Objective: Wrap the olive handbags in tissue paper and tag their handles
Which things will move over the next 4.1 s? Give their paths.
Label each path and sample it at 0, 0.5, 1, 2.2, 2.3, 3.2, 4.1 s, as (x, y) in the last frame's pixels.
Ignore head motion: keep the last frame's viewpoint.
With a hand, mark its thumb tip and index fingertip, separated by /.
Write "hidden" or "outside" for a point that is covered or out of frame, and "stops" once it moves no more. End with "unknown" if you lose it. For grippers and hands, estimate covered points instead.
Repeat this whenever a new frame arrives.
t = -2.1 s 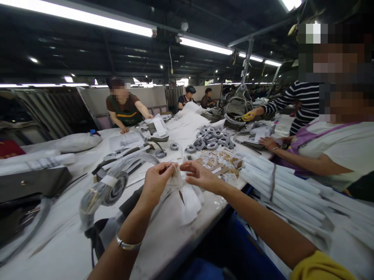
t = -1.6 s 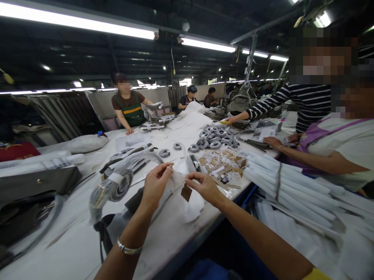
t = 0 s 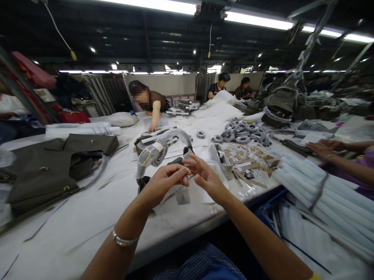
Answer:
wrapped olive handbag with coiled strap: (167, 173) (167, 173) (167, 173) (167, 173) (167, 173) (160, 184) (168, 180)
paper hang tag with string: (183, 195) (183, 177) (188, 217) (161, 187) (160, 181) hidden (150, 194)
left hand: (187, 169)/(191, 177) (172, 166)/(180, 169) (165, 180)/(173, 185) (131, 167)/(136, 161) (122, 170)/(128, 164) (131, 183)/(130, 164) (122, 212)/(112, 204)
right hand: (194, 177)/(189, 156) (174, 191)/(172, 183) (177, 193)/(173, 202) (155, 181)/(154, 170) (159, 184)/(157, 175) (136, 180)/(133, 157) (150, 183)/(144, 180)

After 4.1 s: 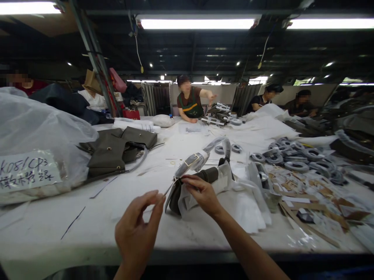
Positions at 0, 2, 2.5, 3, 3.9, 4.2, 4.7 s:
wrapped olive handbag with coiled strap: (198, 187) (192, 140) stops
olive handbag with gold clasp: (108, 155) (111, 151) (107, 151) (114, 146) (207, 218) (202, 201) (193, 202)
left hand: (165, 203)/(160, 193) (126, 164)/(119, 158) (124, 156)/(119, 152) (116, 125)/(118, 122) (224, 163)/(227, 166) (205, 180)/(210, 170) (168, 203)/(158, 185)

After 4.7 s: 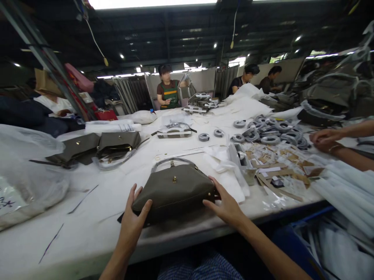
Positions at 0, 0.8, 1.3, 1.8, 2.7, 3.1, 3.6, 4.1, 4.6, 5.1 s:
white tissue paper sheet: hidden hidden hidden hidden hidden hidden hidden (110, 163) (167, 196) (172, 195)
left hand: (149, 200)/(137, 185) (163, 220)/(175, 208) (176, 226)/(180, 199) (170, 225)/(175, 203) (156, 227)/(175, 212) (164, 216)/(173, 206) (179, 232)/(182, 210) (177, 230)/(180, 210) (175, 228)/(181, 213) (175, 229)/(181, 216)
right hand: (207, 199)/(211, 175) (199, 214)/(187, 202) (190, 222)/(184, 197) (199, 213)/(185, 201) (204, 210)/(187, 208) (200, 202)/(183, 201) (158, 189)/(155, 187) (135, 151)/(138, 149) (190, 203)/(181, 200) (179, 214)/(169, 196)

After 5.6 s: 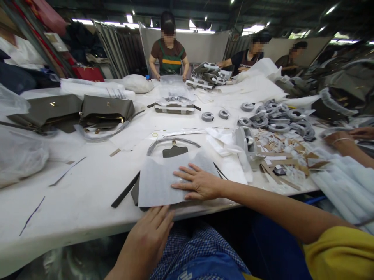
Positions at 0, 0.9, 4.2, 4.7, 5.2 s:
white tissue paper sheet: (174, 180) (179, 175) hidden (182, 180) (182, 180)
left hand: (172, 222)/(179, 207) (173, 182)/(177, 171) unknown
right hand: (186, 199)/(173, 186) (188, 186)/(180, 179) (181, 163)/(189, 165) (177, 145)/(182, 146) (181, 163)/(174, 165)

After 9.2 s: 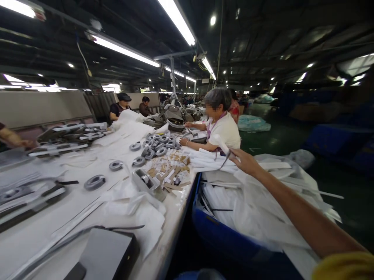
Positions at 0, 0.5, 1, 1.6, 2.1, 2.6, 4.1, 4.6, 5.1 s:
long white foam strip: (225, 152) (277, 166) (161, 204) hidden hidden hidden hidden hidden hidden
rectangular white foam pad: hidden hidden hidden hidden hidden hidden hidden (252, 186) outside
right hand: (231, 157)/(228, 148) (251, 160)/(250, 164) (188, 196)/(176, 183) outside outside (118, 273)/outside (266, 189)/(264, 191) (244, 171)/(244, 172) outside

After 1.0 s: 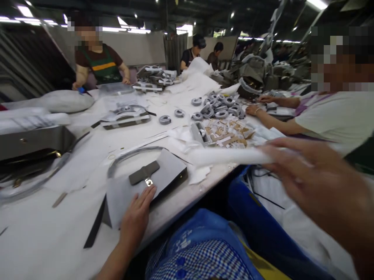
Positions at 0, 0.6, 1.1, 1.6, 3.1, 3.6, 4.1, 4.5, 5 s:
rectangular white foam pad: hidden hidden hidden hidden hidden (361, 208) (184, 195) (126, 188) (141, 188)
left hand: (143, 204)/(155, 187) (148, 206)/(154, 186) (137, 208)/(155, 191) (137, 208)/(154, 190) unknown
right hand: (271, 165)/(261, 145) (153, 203)/(151, 198) (173, 183)/(162, 181) (176, 180)/(166, 181) outside/(370, 225) (362, 184)/(357, 185) (198, 203)/(192, 201) (153, 184)/(138, 178) (152, 191)/(143, 184)

